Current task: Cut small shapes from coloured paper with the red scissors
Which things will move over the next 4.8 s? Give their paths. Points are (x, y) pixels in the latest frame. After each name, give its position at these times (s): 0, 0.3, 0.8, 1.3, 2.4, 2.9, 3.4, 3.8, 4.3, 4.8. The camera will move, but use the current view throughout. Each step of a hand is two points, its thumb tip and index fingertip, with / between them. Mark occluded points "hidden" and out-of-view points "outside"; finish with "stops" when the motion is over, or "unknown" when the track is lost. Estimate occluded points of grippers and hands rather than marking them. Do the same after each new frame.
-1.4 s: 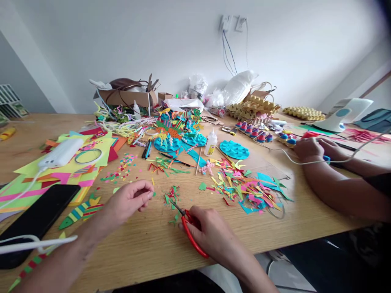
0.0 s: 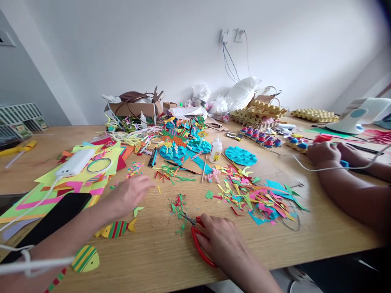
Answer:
red-handled scissors: (197, 233) (200, 235) (236, 226) (238, 224) (231, 209) (225, 250) (227, 249) (228, 249) (227, 249) (235, 248)
green paper scrap: (209, 195) (209, 195) (209, 195) hidden (214, 212) (207, 201) (213, 207) (213, 207) (215, 209) (211, 212)
left hand: (143, 189)/(155, 190) (172, 215)/(188, 217) (205, 199)/(210, 198) (219, 194)/(220, 189) (211, 212)/(211, 215) (212, 205)/(208, 207) (218, 212)/(214, 213) (219, 211)/(215, 212) (222, 214)/(217, 216) (221, 216)/(217, 217)
right hand: (201, 231)/(203, 231) (205, 233)/(205, 233) (224, 212)/(231, 223) (224, 212)/(231, 222) (219, 206)/(224, 207) (217, 244)/(223, 253) (216, 234)/(220, 247) (218, 237)/(222, 248) (217, 234)/(222, 250) (223, 234)/(229, 252)

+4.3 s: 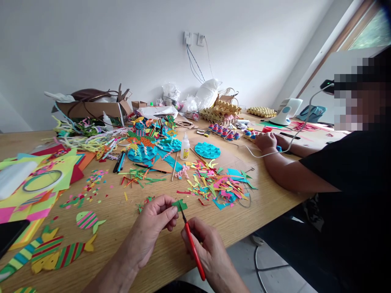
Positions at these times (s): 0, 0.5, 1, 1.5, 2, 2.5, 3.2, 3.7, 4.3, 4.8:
red-handled scissors: (191, 240) (198, 237) (176, 211) (173, 208) (164, 242) (161, 239) (162, 240) stops
green paper scrap: (179, 205) (176, 209) (167, 219) (158, 212) (148, 206) (148, 207) (149, 208) (145, 210) stops
left hand: (182, 208)/(179, 211) (182, 211)/(179, 213) (166, 223)/(171, 225) (166, 214)/(163, 224) (147, 209)/(149, 215) (150, 211)/(151, 215) (147, 211)/(148, 217) (144, 209)/(144, 214) (148, 213)/(148, 221) (150, 214)/(149, 221)
right hand: (181, 229)/(187, 243) (187, 227)/(193, 242) (172, 216)/(174, 214) (160, 210)/(168, 204) (157, 236)/(162, 241) (149, 231)/(156, 239) (152, 230)/(164, 243) (153, 234)/(166, 246) (150, 233)/(157, 246) (152, 234)/(163, 245)

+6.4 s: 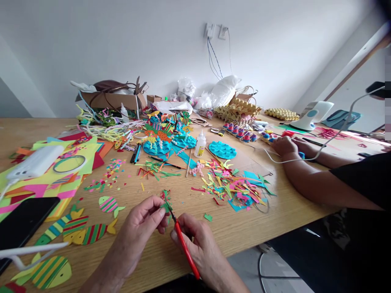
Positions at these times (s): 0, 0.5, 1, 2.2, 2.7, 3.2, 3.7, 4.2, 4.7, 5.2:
left hand: (166, 209)/(168, 214) (163, 206)/(163, 211) (167, 209)/(168, 215) (168, 208)/(167, 216) (169, 211)/(168, 220) (165, 209)/(164, 215) (163, 207)/(163, 211) (159, 205)/(159, 212) (163, 206)/(164, 210) (165, 208)/(164, 212)

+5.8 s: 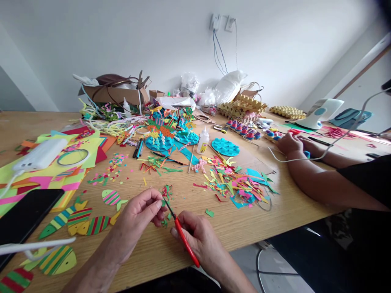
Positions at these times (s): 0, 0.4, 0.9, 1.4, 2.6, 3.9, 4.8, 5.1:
red-handled scissors: (182, 231) (189, 210) (185, 208) (185, 207) (185, 207) (179, 231) stops
left hand: (165, 202)/(165, 205) (166, 204)/(166, 209) (170, 207)/(169, 210) (170, 213)/(170, 219) (169, 207)/(167, 214) (166, 202)/(166, 208) (169, 205)/(169, 209) (167, 206)/(168, 210)
right hand: (169, 229)/(182, 240) (171, 212)/(178, 206) (171, 209)/(176, 204) (174, 210)/(177, 205) (170, 208)/(177, 203) (166, 224)/(174, 234) stops

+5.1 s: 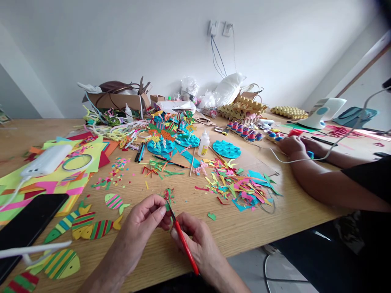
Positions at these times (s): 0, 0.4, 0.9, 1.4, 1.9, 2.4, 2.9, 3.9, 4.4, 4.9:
red-handled scissors: (182, 236) (182, 236) (181, 238) (181, 239) (178, 231) (190, 229) (195, 223) (213, 211) (195, 211) (190, 212)
green paper scrap: (167, 207) (166, 207) (165, 207) (162, 207) (135, 189) hidden hidden hidden hidden hidden
small green paper offcut: (212, 216) (212, 216) (212, 216) (212, 216) (212, 216) hidden hidden hidden (182, 210) (177, 209)
left hand: (168, 209)/(169, 213) (168, 208)/(168, 211) (165, 207)/(165, 210) (161, 205)/(162, 210) (133, 188)/(132, 194) (108, 179)/(107, 179) (111, 175)/(114, 177) (179, 228)/(183, 234) (182, 211)/(181, 216) (175, 209)/(175, 215)
right hand: (167, 228)/(178, 239) (167, 230)/(178, 241) (166, 231)/(180, 243) (166, 233)/(181, 244) (177, 227)/(182, 231) (191, 220)/(192, 225) (198, 220)/(195, 217) (213, 213)/(213, 214) (178, 216)/(188, 209) (172, 215)/(183, 206)

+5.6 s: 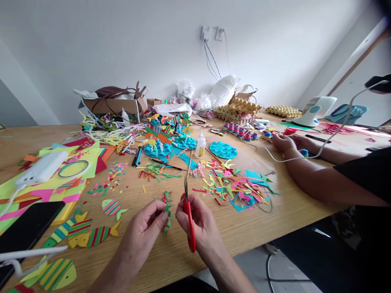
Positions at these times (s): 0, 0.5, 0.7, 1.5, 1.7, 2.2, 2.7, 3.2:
red-handled scissors: (189, 217) (180, 244) (179, 244) (180, 241) (180, 241) stops
left hand: (170, 212)/(168, 222) (164, 207)/(165, 217) (165, 209)/(165, 219) (167, 211)/(166, 222) (167, 211)/(166, 219) (162, 209)/(163, 217) (167, 211)/(167, 218) (169, 213)/(168, 221)
right hand: (175, 214)/(180, 214) (167, 236)/(176, 242) (167, 238)/(176, 242) (171, 236)/(184, 242) (171, 237)/(185, 243) (170, 236)/(186, 245) (169, 236)/(178, 245) (171, 236)/(184, 244)

